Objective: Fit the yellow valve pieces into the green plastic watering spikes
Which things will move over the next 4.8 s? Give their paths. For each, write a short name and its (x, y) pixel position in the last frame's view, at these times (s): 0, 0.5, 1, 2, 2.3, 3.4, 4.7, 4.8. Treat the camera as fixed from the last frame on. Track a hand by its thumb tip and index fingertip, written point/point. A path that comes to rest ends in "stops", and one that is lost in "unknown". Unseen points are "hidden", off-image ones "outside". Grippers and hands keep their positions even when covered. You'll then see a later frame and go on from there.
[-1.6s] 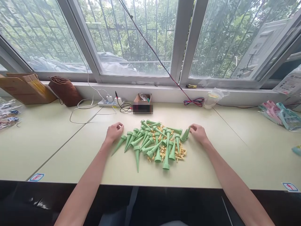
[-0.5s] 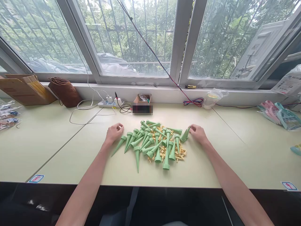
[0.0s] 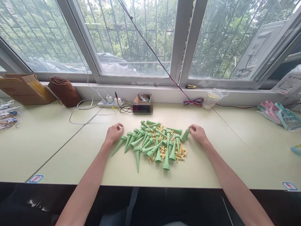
green plastic watering spike: (186, 134) (186, 134) (186, 134) (186, 134) (186, 134) (182, 135) (163, 117) (163, 118)
left hand: (123, 128)/(124, 128) (123, 128)/(124, 128) (123, 128)/(124, 128) (125, 126)/(125, 127) (132, 125)/(132, 129) (132, 126)/(132, 129) (168, 116)/(168, 119) (167, 118)/(167, 122)
right hand: (191, 130)/(188, 130) (191, 130)/(188, 130) (191, 130)/(188, 130) (193, 123)/(190, 126) (196, 122)/(190, 123) (184, 129)/(180, 127) (170, 100)/(168, 101) (170, 101)/(167, 101)

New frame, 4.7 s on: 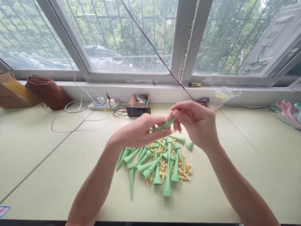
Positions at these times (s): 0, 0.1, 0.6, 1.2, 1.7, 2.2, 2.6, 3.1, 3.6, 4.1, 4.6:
green plastic watering spike: (164, 126) (164, 127) (164, 123) (164, 119) (166, 118) (166, 118) (157, 111) (157, 110) (160, 112) (171, 119) (170, 119)
yellow valve piece: hidden hidden hidden hidden hidden hidden (168, 120) (175, 115) (176, 115) (178, 116) (178, 118)
left hand: (171, 131)/(171, 135) (169, 134)/(169, 137) (166, 138)/(157, 140) (171, 133)/(168, 132) (172, 134)/(168, 133) (174, 135)/(169, 134) (167, 121)/(166, 121) (169, 113)/(166, 119) (170, 113)/(165, 116) (181, 116)/(175, 121) (175, 113)/(177, 116)
right hand: (176, 113)/(172, 112) (174, 113)/(170, 112) (178, 107)/(171, 113) (175, 141)/(170, 141) (175, 140)/(172, 141) (173, 138)/(172, 140) (172, 122)/(169, 121) (175, 115)/(175, 115) (176, 117)/(176, 113) (183, 111)/(181, 116) (182, 111)/(181, 119)

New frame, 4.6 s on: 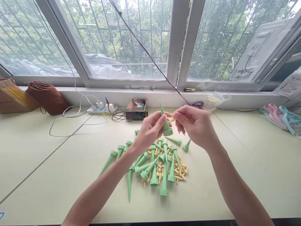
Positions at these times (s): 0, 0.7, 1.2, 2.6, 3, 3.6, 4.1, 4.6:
left hand: (169, 116)/(172, 119) (164, 113)/(169, 114) (165, 114)/(169, 115) (166, 119)/(169, 117) (169, 123)/(170, 120) (169, 127)/(173, 124) (171, 122)/(167, 118) (170, 122)/(166, 119)
right hand: (174, 114)/(174, 121) (171, 123)/(170, 125) (171, 122)/(170, 125) (170, 120)/(174, 130) (170, 120)/(173, 128) (172, 118)/(174, 126) (169, 127)/(165, 122) (170, 126)/(170, 129)

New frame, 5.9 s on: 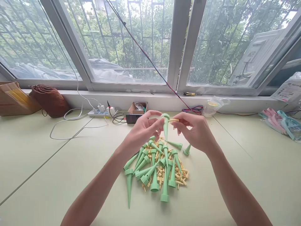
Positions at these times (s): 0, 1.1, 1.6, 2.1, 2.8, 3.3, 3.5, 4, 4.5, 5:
green plastic watering spike: (166, 125) (168, 123) (165, 123) (168, 125) (169, 120) (168, 122) (168, 124) (170, 127) (170, 122) (170, 130)
left hand: (167, 119)/(164, 117) (166, 118)/(165, 114) (161, 114)/(168, 141) (166, 121)/(173, 133) (170, 126)/(170, 122) (168, 122)/(173, 143) (170, 124)/(174, 142) (173, 133)/(171, 130) (170, 121)/(168, 128) (169, 120)/(176, 142)
right hand: (172, 123)/(172, 126) (173, 121)/(178, 130) (173, 123)/(175, 130) (175, 123)/(179, 132) (177, 118)/(183, 129) (176, 119)/(181, 130) (176, 120)/(182, 131) (176, 119)/(184, 131) (179, 117)/(184, 128) (177, 120)/(184, 132)

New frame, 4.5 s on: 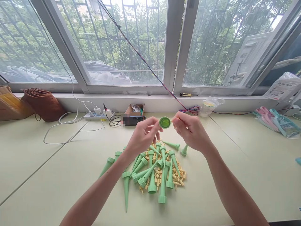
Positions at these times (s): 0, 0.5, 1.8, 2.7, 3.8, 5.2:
green plastic watering spike: (165, 123) (165, 132) (170, 132) (164, 125) stops
yellow valve piece: (173, 122) (172, 125) hidden (172, 125) (169, 127) (172, 129)
left hand: (165, 123)/(164, 130) (164, 122)/(172, 143) (166, 127)/(167, 145) (166, 128)/(162, 124) (167, 133)/(166, 134) (165, 130)/(166, 132)

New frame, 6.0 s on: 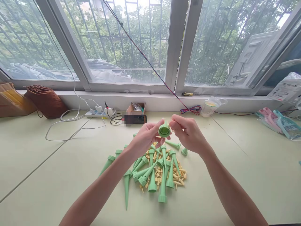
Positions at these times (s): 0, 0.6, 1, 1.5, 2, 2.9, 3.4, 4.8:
green plastic watering spike: (164, 130) (166, 127) (164, 124) (168, 129) (169, 123) (166, 126) (168, 122) (166, 122)
yellow valve piece: (170, 127) (171, 125) (171, 124) (172, 122) (175, 124) (171, 126) (174, 121) (172, 122)
left hand: (166, 120)/(169, 137) (164, 128)/(167, 132) (160, 116)/(168, 144) (168, 124)/(170, 136) (165, 126)/(168, 118) (169, 131)/(168, 132) (164, 120)/(167, 133) (164, 120)/(163, 132)
right hand: (170, 121)/(180, 131) (170, 120)/(180, 130) (172, 118)/(178, 130) (172, 118)/(179, 129) (174, 115)/(179, 128) (169, 119)/(180, 130) (174, 115)/(180, 128) (172, 117)/(179, 129)

